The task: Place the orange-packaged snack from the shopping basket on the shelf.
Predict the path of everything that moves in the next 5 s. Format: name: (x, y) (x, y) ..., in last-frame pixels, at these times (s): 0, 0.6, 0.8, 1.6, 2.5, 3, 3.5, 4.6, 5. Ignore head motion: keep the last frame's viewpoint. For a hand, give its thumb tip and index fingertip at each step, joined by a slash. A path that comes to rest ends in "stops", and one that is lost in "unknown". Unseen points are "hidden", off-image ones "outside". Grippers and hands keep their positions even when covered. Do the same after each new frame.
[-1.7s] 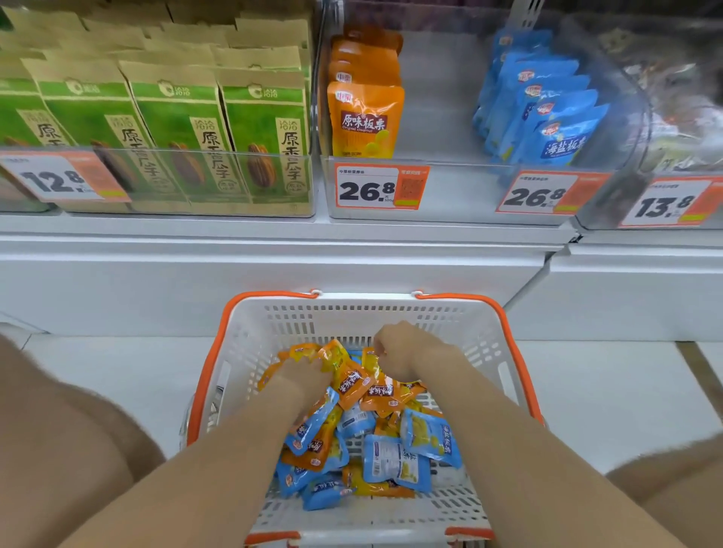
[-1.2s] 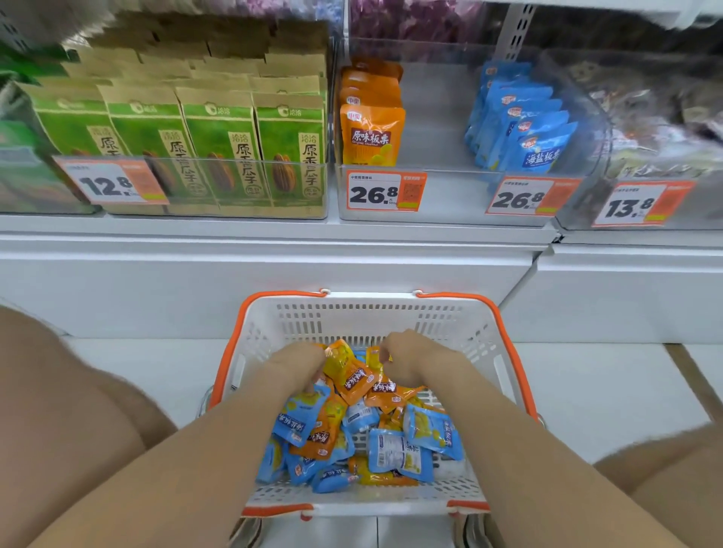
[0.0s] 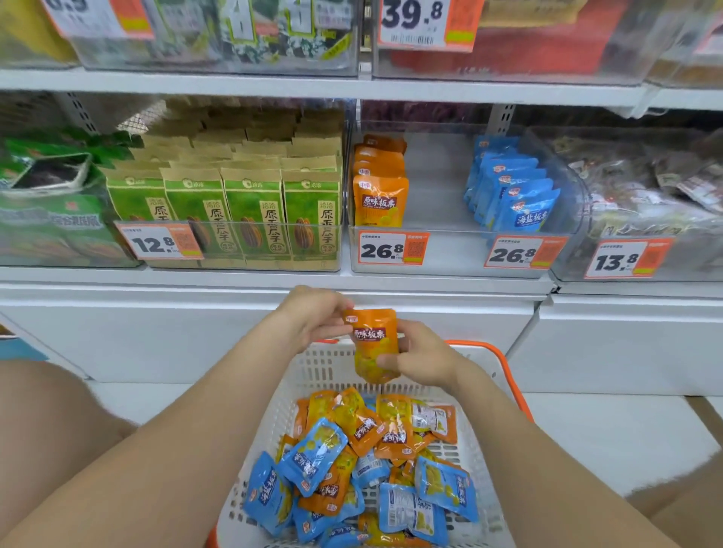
orange chestnut snack pouch: (375, 345) (394, 196) (396, 149) (388, 198) (378, 195) stops
orange chestnut snack pouch: (358, 421) (358, 421) (358, 421) (358, 421) (358, 421) (334, 408) hidden (423, 166) (413, 180)
left hand: (348, 309)/(351, 308) (374, 152)/(367, 166) (356, 147)/(360, 143) (368, 189)/(381, 173) (322, 344)/(320, 351) unknown
right hand: (376, 363)/(367, 340) (394, 197)/(401, 159) (408, 162)/(407, 127) (381, 215)/(416, 212) (365, 367)/(363, 370) (357, 410)/(334, 389) (363, 405)/(359, 397) (413, 176)/(428, 147) (408, 186)/(425, 146)

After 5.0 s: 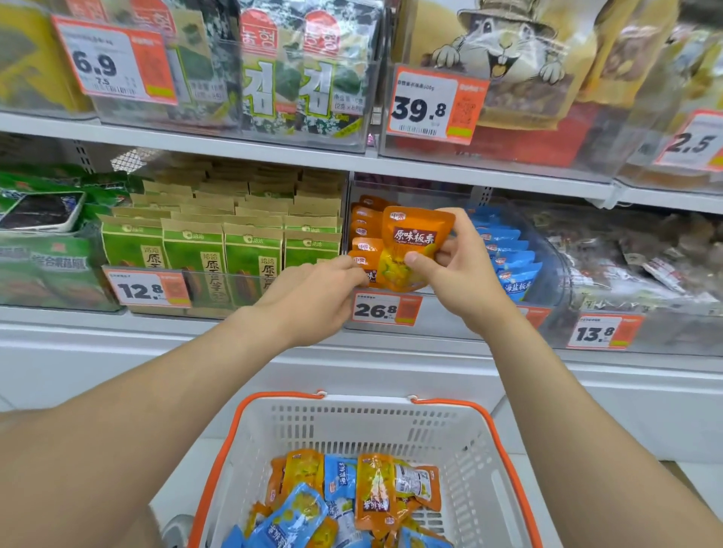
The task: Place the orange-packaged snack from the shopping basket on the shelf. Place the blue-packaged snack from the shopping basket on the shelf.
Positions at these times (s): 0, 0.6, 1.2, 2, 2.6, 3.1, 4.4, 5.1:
orange chestnut snack pouch: (410, 247) (386, 279) (380, 276) (378, 273) (381, 281) (374, 275) stops
blue chestnut snack pouch: (424, 539) (424, 539) (424, 539) (424, 539) (424, 539) (424, 539) (441, 351) (497, 260)
left hand: (358, 291)/(371, 279) (356, 291)/(371, 279) (359, 286)/(357, 256) (350, 287)/(367, 245) (354, 288)/(363, 267) (355, 436)/(360, 432) (435, 377)/(422, 350) (502, 264)/(492, 252)
right hand: (407, 255)/(424, 220) (399, 263)/(392, 264) (397, 261)/(390, 258) (380, 272)/(380, 282) (418, 281)/(419, 274) (402, 477)/(396, 475) (465, 326)/(453, 337) (520, 280)/(509, 265)

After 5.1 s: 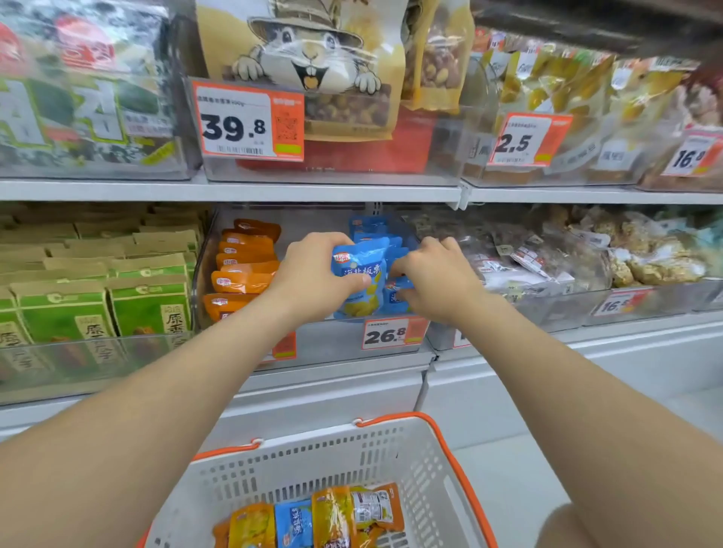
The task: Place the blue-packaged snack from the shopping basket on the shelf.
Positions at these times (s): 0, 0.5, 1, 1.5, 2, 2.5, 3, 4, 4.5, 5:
blue chestnut snack pouch: (360, 277) (399, 295) (406, 298) (401, 303) stops
blue chestnut snack pouch: outside outside outside outside outside outside (341, 504) (334, 253) (330, 244) (327, 237)
left hand: (369, 279)/(358, 268) (391, 298)/(390, 290) (407, 309)/(381, 289) (364, 364)/(348, 362) (285, 526)/(286, 530) outside (322, 473)/(319, 457) (350, 281)/(326, 262) unknown
right hand: (399, 290)/(388, 276) (408, 263)/(395, 261) (442, 260)/(431, 258) (387, 394)/(398, 405) (364, 525)/(370, 531) (333, 498)/(327, 501) (355, 499)/(361, 459) (405, 266)/(396, 250) (404, 237)/(405, 230) (404, 239)/(401, 236)

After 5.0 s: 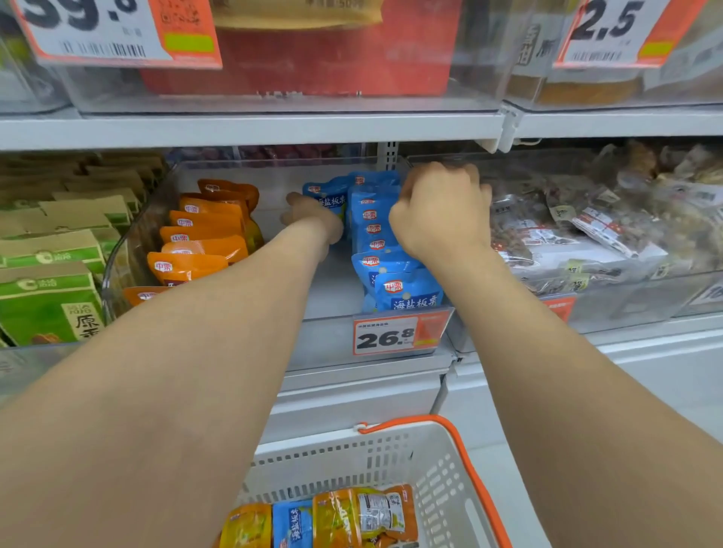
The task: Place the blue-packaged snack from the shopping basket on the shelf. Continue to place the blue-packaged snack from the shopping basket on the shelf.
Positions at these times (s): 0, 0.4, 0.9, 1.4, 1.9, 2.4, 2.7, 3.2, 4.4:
blue chestnut snack pouch: (328, 200) (313, 208) stops
blue chestnut snack pouch: outside outside outside outside outside outside (270, 510) (262, 297) (335, 216)
left hand: (323, 200)/(304, 197) (319, 196)/(301, 173) (299, 456)/(275, 467) outside outside (291, 542)/(302, 532) (271, 483)/(296, 418) (298, 304)/(268, 265) (331, 219)/(292, 201)
right hand: (416, 201)/(413, 197) (409, 206)/(400, 195) (320, 450)/(323, 456) outside outside outside (306, 489)/(301, 437) (369, 302)/(347, 279) (406, 227)/(393, 217)

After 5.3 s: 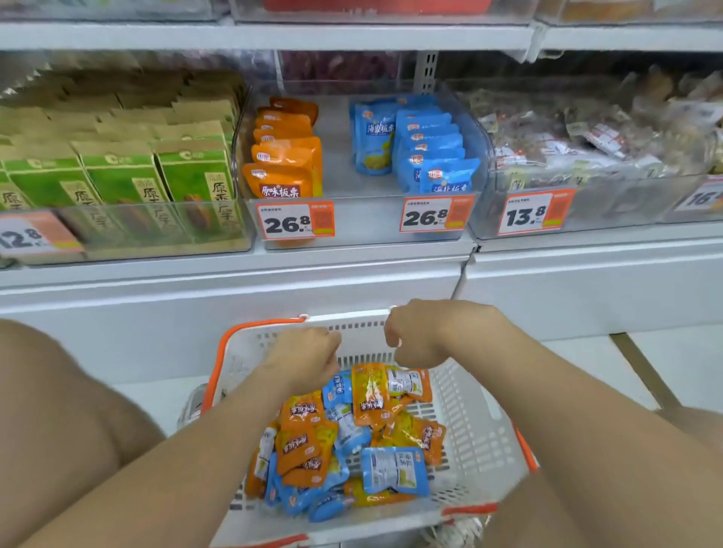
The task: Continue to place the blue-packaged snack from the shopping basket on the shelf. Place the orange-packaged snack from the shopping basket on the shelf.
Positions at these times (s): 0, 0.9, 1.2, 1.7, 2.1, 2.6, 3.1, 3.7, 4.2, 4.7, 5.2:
orange chestnut snack pouch: (302, 409) (309, 375) (328, 361) (376, 327) (383, 277) (378, 122) (379, 129) (386, 141) stops
left hand: (334, 353)/(328, 353) (302, 409)/(317, 379) (309, 375)/(311, 372) (358, 278)/(364, 309) (379, 277)/(377, 262) (384, 125)/(361, 113) (370, 154)/(340, 121) (386, 148)/(360, 133) (390, 197)/(393, 195) (331, 399)/(329, 397) (312, 439)/(324, 422)
right hand: (401, 349)/(399, 345) (354, 358)/(344, 354) (370, 342)/(358, 335) (392, 324)/(395, 322) (400, 263)/(392, 252) (461, 109)/(447, 115) (469, 128)/(450, 130) (460, 133)/(444, 138) (422, 200)/(435, 214) (387, 360)/(393, 368) (367, 372)/(363, 373)

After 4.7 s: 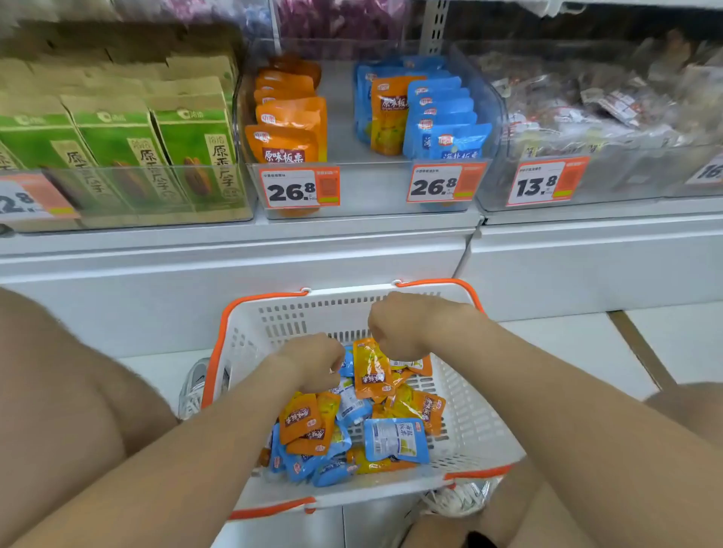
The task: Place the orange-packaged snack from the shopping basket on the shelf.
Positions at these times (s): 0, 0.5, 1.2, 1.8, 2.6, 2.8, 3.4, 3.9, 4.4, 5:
orange chestnut snack pouch: (299, 416) (303, 423) (309, 423) (369, 306) (388, 41) (365, 22) (307, 63) (300, 63) (306, 67) (294, 60)
left hand: (334, 372)/(332, 370) (315, 410)/(326, 395) (303, 420)/(326, 388) (363, 281)/(370, 291) (329, 55)/(336, 78) (305, 77)/(297, 70) (282, 88)/(279, 94) (279, 86)/(277, 102) stops
right hand: (392, 332)/(398, 339) (370, 344)/(367, 345) (361, 347)/(356, 342) (386, 295)/(375, 263) (409, 92)/(403, 67) (399, 83)/(399, 70) (347, 84)/(344, 60) (327, 89)/(325, 68) (341, 76)/(339, 76) (307, 63)/(296, 58)

